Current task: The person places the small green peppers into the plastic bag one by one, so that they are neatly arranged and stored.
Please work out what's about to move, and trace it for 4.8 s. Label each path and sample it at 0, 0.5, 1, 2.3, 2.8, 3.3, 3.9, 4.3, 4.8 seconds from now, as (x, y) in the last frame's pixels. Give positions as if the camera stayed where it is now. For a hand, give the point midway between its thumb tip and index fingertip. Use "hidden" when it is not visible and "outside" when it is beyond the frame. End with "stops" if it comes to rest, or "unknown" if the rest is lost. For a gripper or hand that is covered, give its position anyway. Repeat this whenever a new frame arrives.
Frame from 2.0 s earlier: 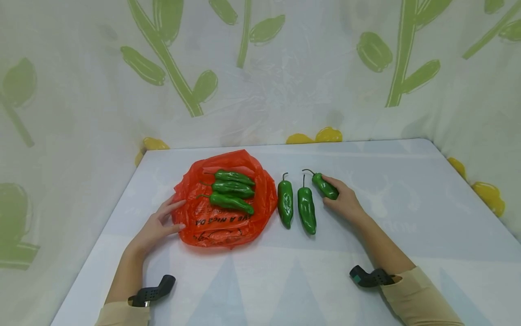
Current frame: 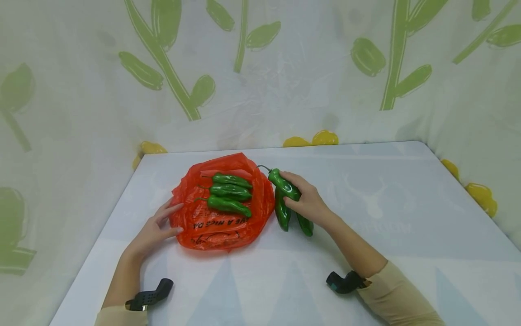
small green pepper: (284, 185) (259, 193) (234, 203) (220, 217) (221, 216) (225, 217) stops
right hand: (280, 186) (256, 194) (230, 204) (216, 219) (215, 214) (222, 206) (240, 202) (258, 195) (279, 192)

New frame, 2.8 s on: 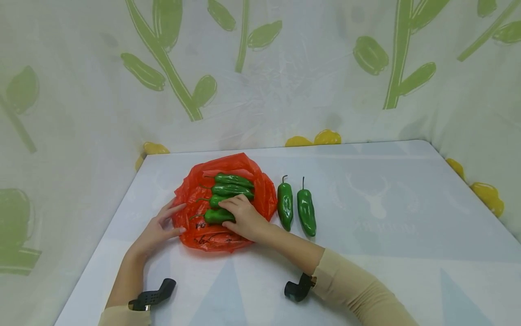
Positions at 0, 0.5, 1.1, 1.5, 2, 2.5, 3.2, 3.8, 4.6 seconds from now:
small green pepper: (306, 213) (306, 213) (306, 213) (306, 213) (306, 213) (306, 213) (307, 209) (309, 200) (300, 187)
right hand: (217, 214) (224, 206) (242, 202) (260, 195) (281, 192) (299, 195) (298, 202) (305, 198) (294, 187)

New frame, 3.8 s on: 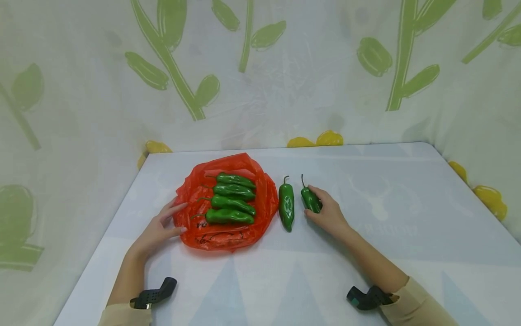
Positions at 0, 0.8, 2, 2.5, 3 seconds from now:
small green pepper: (312, 202) (303, 189) (259, 171) (241, 170) (228, 175)
right hand: (306, 199) (296, 188) (253, 172) (235, 172) (225, 177)

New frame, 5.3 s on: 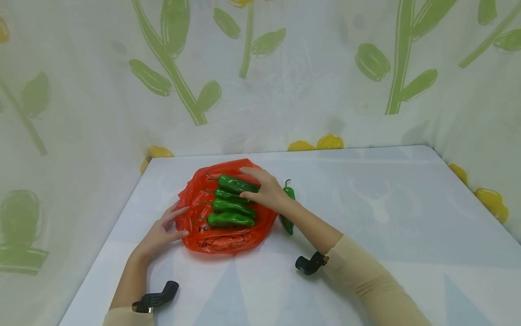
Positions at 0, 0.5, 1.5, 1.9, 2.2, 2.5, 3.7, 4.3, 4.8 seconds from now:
small green pepper: (288, 209) (288, 209) (288, 209) (291, 202) (292, 200) (292, 199) (288, 186) (273, 180) (257, 179)
right hand: (238, 184) (253, 186) (276, 205) (286, 202) (290, 199) (290, 198) (286, 184) (270, 179) (254, 179)

